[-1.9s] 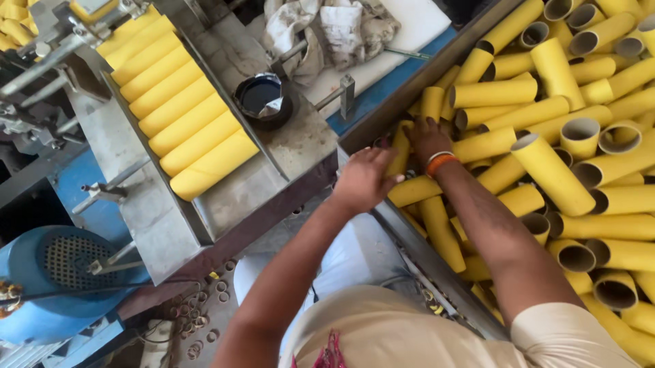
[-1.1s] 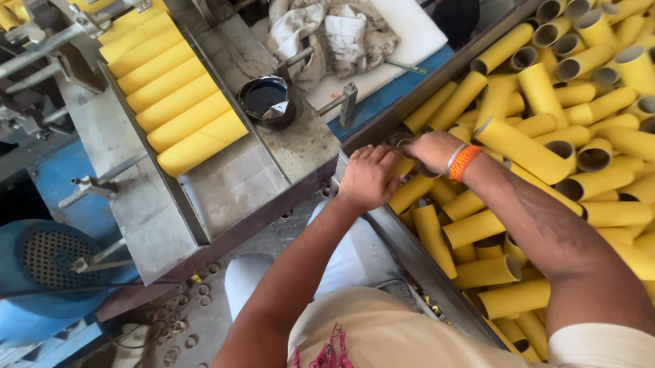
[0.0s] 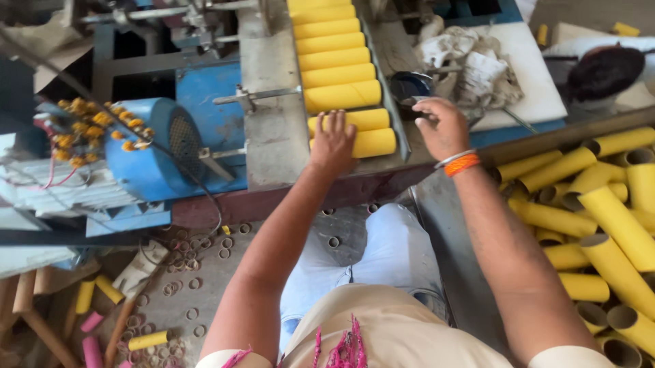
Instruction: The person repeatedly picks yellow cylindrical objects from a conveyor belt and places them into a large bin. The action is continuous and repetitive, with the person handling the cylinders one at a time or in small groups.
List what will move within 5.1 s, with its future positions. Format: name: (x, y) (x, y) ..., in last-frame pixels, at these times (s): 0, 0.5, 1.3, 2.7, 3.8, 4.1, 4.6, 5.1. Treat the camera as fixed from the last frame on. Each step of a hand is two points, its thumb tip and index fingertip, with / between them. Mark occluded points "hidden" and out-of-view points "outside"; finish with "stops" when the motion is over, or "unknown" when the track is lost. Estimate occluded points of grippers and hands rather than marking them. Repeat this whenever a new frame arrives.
yellow cardboard tube: (353, 122) (331, 30) stops
yellow cardboard tube: (358, 144) (336, 46) stops
yellow cardboard tube: hidden (498, 198) (487, 210) (365, 136) (338, 80) stops
yellow cardboard tube: hidden hidden hidden (441, 167) (344, 101) stops
yellow cardboard tube: hidden hidden hidden hidden (588, 179) (588, 179) (582, 183) (591, 210)
left hand: (359, 162)/(351, 126) (441, 186)/(446, 143) (489, 193)/(499, 159) (396, 154)/(390, 115) (515, 222)/(529, 199) (510, 224)/(513, 206) (515, 222)/(517, 207) (550, 229)/(591, 175)
right hand: (420, 123)/(418, 112) (520, 206)/(529, 192) (420, 194)/(417, 186) (491, 143)/(503, 126) (536, 214)/(542, 198) (537, 195)/(548, 175) (539, 200)/(537, 189) (612, 237)/(601, 194)

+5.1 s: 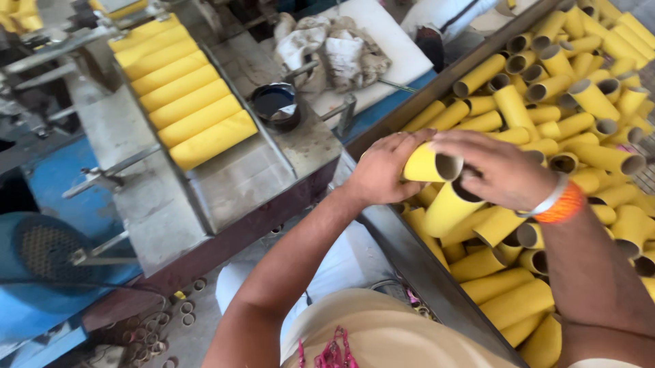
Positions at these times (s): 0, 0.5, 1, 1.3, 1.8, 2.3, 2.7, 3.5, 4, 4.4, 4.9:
yellow cardboard tube: (430, 164) (222, 174) (192, 132) stops
yellow cardboard tube: (452, 205) (323, 166) (281, 171) (244, 173) (180, 108) stops
yellow cardboard tube: hidden hidden hidden hidden hidden hidden hidden (427, 130) (222, 146) (214, 143) (187, 121)
yellow cardboard tube: hidden hidden hidden hidden hidden hidden hidden (447, 147) (240, 169) (230, 162) (198, 139)
left hand: (422, 186)/(428, 129) (248, 182)/(238, 146) (281, 190)/(259, 153) (253, 192)/(241, 157) (331, 186)/(327, 159) (375, 187)/(373, 176) (373, 187)/(369, 182) (357, 195)/(350, 170) (255, 185)/(232, 152) (244, 183)/(217, 150) (407, 169)/(402, 152)
right hand: (466, 174)/(439, 143) (353, 128)/(354, 122) (299, 144)/(295, 138) (348, 146)/(345, 140) (411, 181)/(410, 172) (433, 197)/(435, 183) (398, 184)/(392, 168) (478, 127)/(472, 117) (257, 130)/(252, 117) (342, 132)/(344, 123) (414, 156)/(409, 139)

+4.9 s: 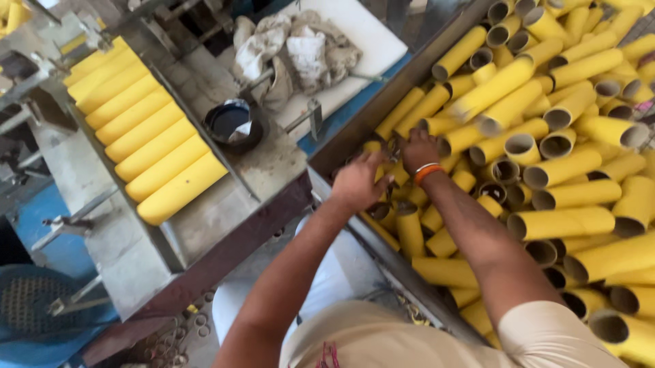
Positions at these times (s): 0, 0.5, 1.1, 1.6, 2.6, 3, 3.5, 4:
yellow cardboard tube: hidden hidden (407, 115) (240, 181) (158, 157) stops
yellow cardboard tube: hidden hidden (423, 149) (257, 238) (198, 205) (154, 165) stops
left hand: (391, 180)/(384, 162) (381, 174)/(369, 174) (391, 171)/(379, 154) (261, 203)/(230, 162) (217, 205)/(204, 180) (309, 187)/(303, 166) (365, 171)/(354, 165) (380, 172)/(368, 148)
right hand: (406, 152)/(398, 134) (395, 141)/(392, 131) (411, 115)/(420, 107) (295, 171)/(289, 144) (310, 155)/(311, 145) (406, 157)/(410, 145) (365, 152)/(370, 133) (403, 160)/(391, 150)

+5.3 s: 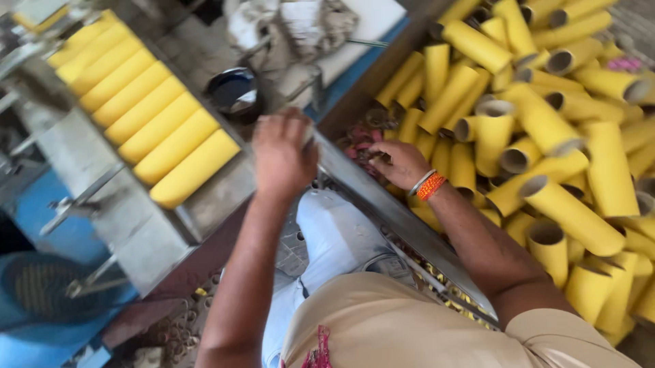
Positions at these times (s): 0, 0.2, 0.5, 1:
yellow cardboard tube: (448, 99) (460, 92) (451, 109) (443, 111)
left hand: (311, 151)/(303, 127) (399, 163)/(394, 141) (400, 160)/(388, 149) (401, 157)/(387, 140)
right hand: (372, 159)/(372, 147) (427, 122)/(432, 107) (449, 92)/(463, 69) (422, 72)/(414, 71)

